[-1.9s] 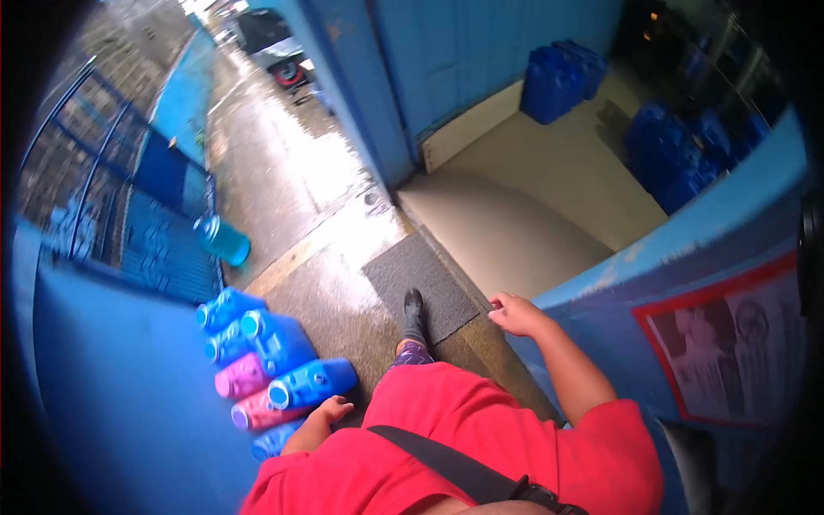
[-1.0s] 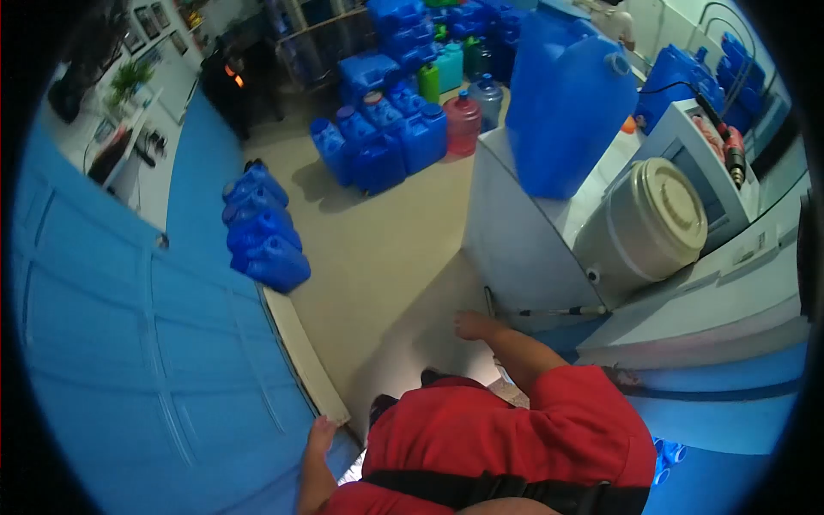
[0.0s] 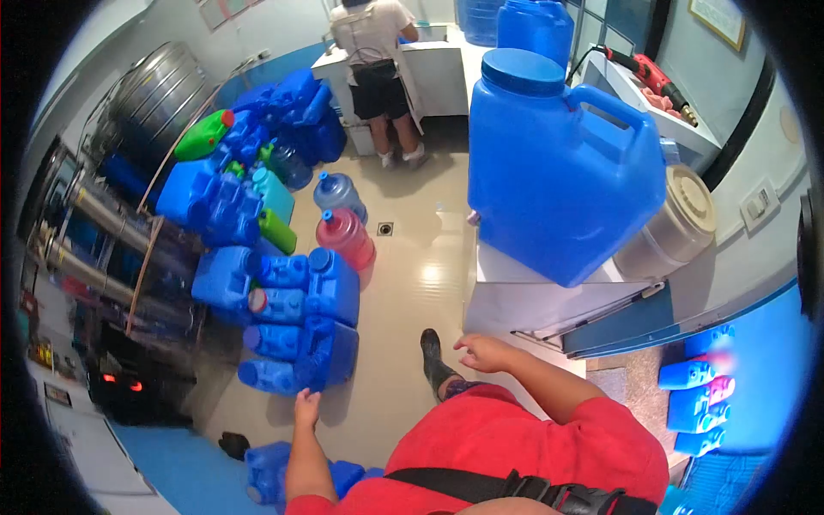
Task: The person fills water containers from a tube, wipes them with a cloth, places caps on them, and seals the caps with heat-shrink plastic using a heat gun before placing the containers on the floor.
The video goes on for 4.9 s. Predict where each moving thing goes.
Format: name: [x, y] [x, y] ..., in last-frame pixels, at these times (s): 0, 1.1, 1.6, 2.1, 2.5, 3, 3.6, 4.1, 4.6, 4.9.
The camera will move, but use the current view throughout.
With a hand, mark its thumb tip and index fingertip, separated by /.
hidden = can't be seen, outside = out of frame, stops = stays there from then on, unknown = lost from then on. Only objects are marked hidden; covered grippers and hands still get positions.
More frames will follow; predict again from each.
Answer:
pink cloth: [659, 102] [659, 102] [659, 102] [659, 102] [659, 102] [659, 102] [662, 97] [529, 11] [535, 13] [537, 15]
small orange valve lever: hidden [509, 40] [563, 81] hidden hidden hidden hidden hidden hidden hidden
left hand: [319, 392]/[308, 388] [326, 180]/[327, 179] [354, 163]/[354, 165] [420, 68]/[425, 64] outside [547, 10]/[545, 6] stops
right hand: [462, 360]/[458, 349] [474, 75]/[482, 71] [568, 88]/[563, 97] [571, 59]/[561, 66] [549, 7]/[561, 15] [650, 65]/[673, 74] [662, 98]/[661, 104] [533, 15]/[537, 12] [538, 10]/[542, 14] [540, 15]/[541, 18]

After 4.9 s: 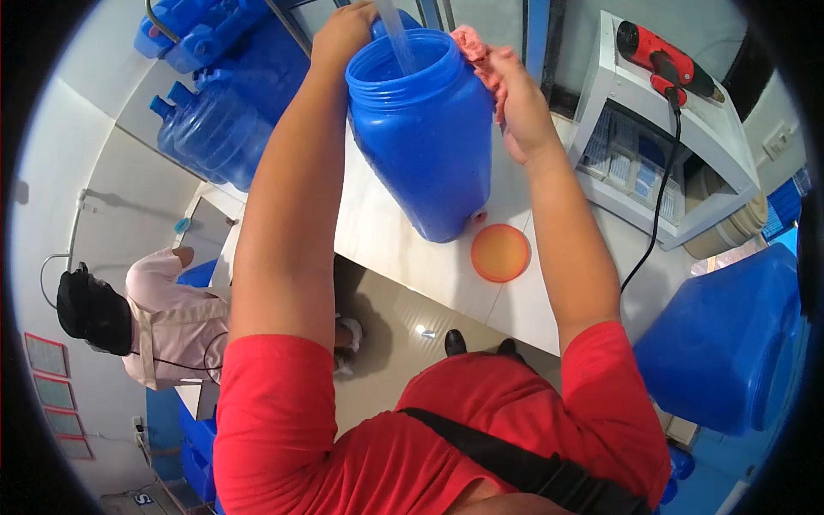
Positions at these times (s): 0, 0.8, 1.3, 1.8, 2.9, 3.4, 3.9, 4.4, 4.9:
pink cloth: [482, 62] [475, 87] [493, 65] hidden hidden hidden [488, 196] [492, 216] [493, 187]
right hand: [486, 56]/[475, 61] [473, 76]/[467, 77] [470, 66]/[471, 72] [487, 102]/[463, 108] unknown

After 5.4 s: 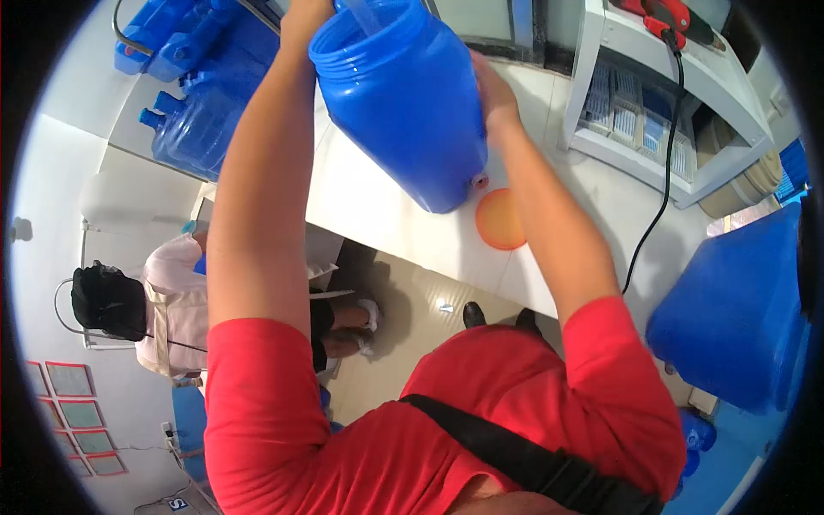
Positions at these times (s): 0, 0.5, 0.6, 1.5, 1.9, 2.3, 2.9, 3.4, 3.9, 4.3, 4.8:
pink cloth: [478, 62] [465, 54] [367, 107] [345, 102] [348, 99] [342, 109] [320, 96] [303, 35] [321, 47] [283, 61] [286, 104]
left hand: outside [341, 2]/outside outside [289, 172]/[267, 153] [322, 236]/[284, 189] [310, 103]/[294, 69] [298, 66]/[312, 60] [292, 35]/[305, 33] [364, 71]/[353, 63] [279, 75]/[292, 50] [302, 111]/[308, 78]
right hand: [472, 55]/[456, 55] [447, 75]/[436, 39] [381, 140]/[357, 111] [321, 153]/[306, 127] [372, 128]/[347, 114] [367, 94]/[329, 45] [401, 54]/[420, 11] [398, 51]/[419, 10] [394, 46]/[414, 9] [392, 51]/[414, 9] [399, 56]/[416, 17]

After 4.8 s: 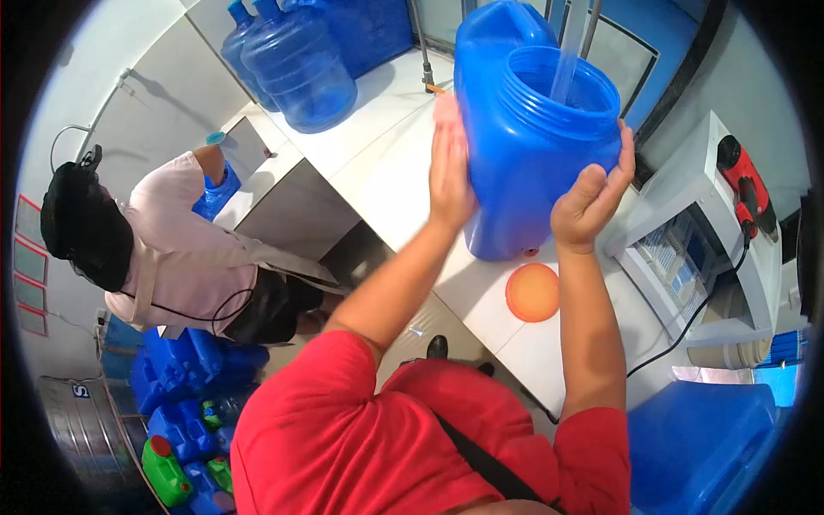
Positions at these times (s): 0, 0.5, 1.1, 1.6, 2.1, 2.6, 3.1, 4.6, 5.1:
pink cloth: [448, 116] [458, 188] [488, 10] [479, 256] [643, 269] [569, 236] [618, 202] [651, 221] [614, 236]
left hand: [468, 142]/[483, 102] [453, 123]/[468, 127] [512, 17]/[494, 5] [468, 210]/[485, 234] [547, 288]/[548, 227] [541, 114]/[527, 51] [538, 113]/[506, 48] [535, 117]/[507, 49] [521, 112]/[512, 54]
right hand: [597, 165]/[621, 130] [602, 171]/[628, 135] [607, 170]/[634, 137] [603, 185]/[646, 153] [634, 266]/[650, 245] [590, 192]/[571, 180] [631, 143]/[600, 132] [658, 115]/[629, 97] [595, 238]/[611, 220]

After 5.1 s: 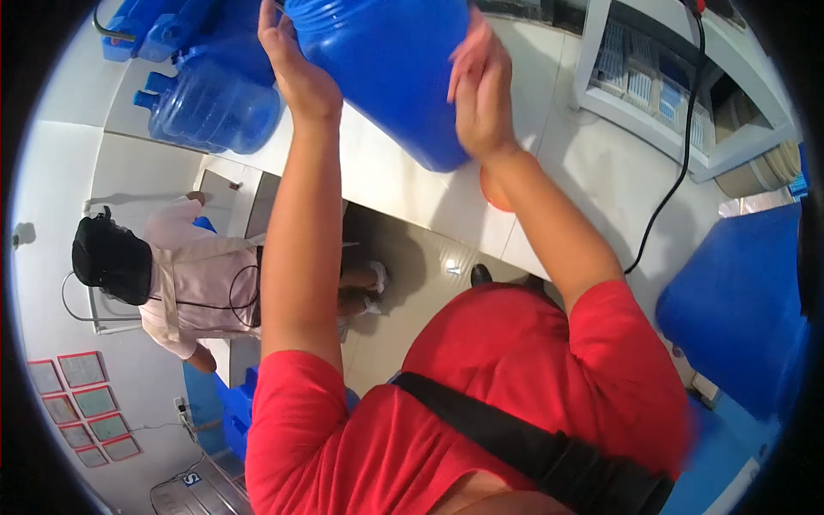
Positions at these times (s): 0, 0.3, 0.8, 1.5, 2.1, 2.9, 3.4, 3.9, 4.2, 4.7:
orange round cap: [498, 188] [498, 188] [519, 177] [490, 108] [486, 131] [375, 209] [228, 78] outside outside outside
pink cloth: [469, 54] [469, 99] [543, 170] [520, 115] [486, 76] hidden hidden hidden hidden hidden
left hand: [262, 37]/[272, 5] [346, 112]/[306, 79] [522, 212]/[498, 147] [429, 74]/[527, 59] [447, 97]/[481, 46] [374, 277]/[320, 161] [172, 166]/[134, 94] outside outside outside
right hand: [456, 68]/[458, 44] [497, 113]/[484, 95] [549, 174]/[542, 157] [540, 148]/[516, 110] [520, 109]/[501, 68] [487, 61]/[484, 44] unknown

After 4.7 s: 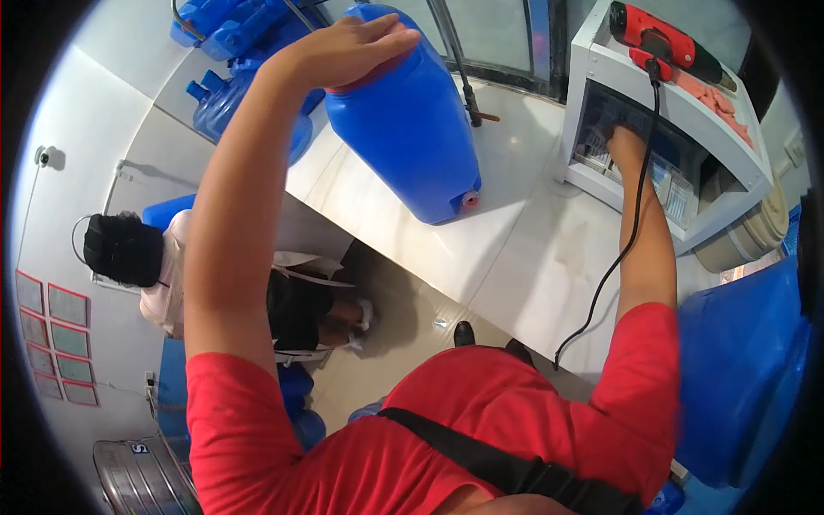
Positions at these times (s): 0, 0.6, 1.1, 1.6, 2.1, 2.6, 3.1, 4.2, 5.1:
orange round cap: [373, 64] [361, 49] stops
printed plastic heat-shrink seal: hidden [691, 186] [489, 184] [379, 183] [355, 34] [365, 56] [351, 61] [365, 61] [366, 59]
red and black heat gun: [662, 42] [662, 42] [662, 42] [662, 42] [662, 42] [662, 42] [641, 17] [657, 151] [628, 183]
left hand: [418, 37]/[392, 13] [426, 120]/[442, 126] [505, 204]/[512, 197] [293, 250]/[354, 157] [306, 60]/[316, 40] [373, 58]/[392, 6] [380, 54]/outside [357, 60]/outside [350, 73]/[308, 24]
right hand: [611, 135]/[613, 132] [665, 215]/[671, 210] [505, 185]/[521, 181] [456, 171]/[489, 144] outside/[399, 14] outside [629, 17]/[639, 27] [617, 241]/[622, 184] [601, 261]/[610, 200]

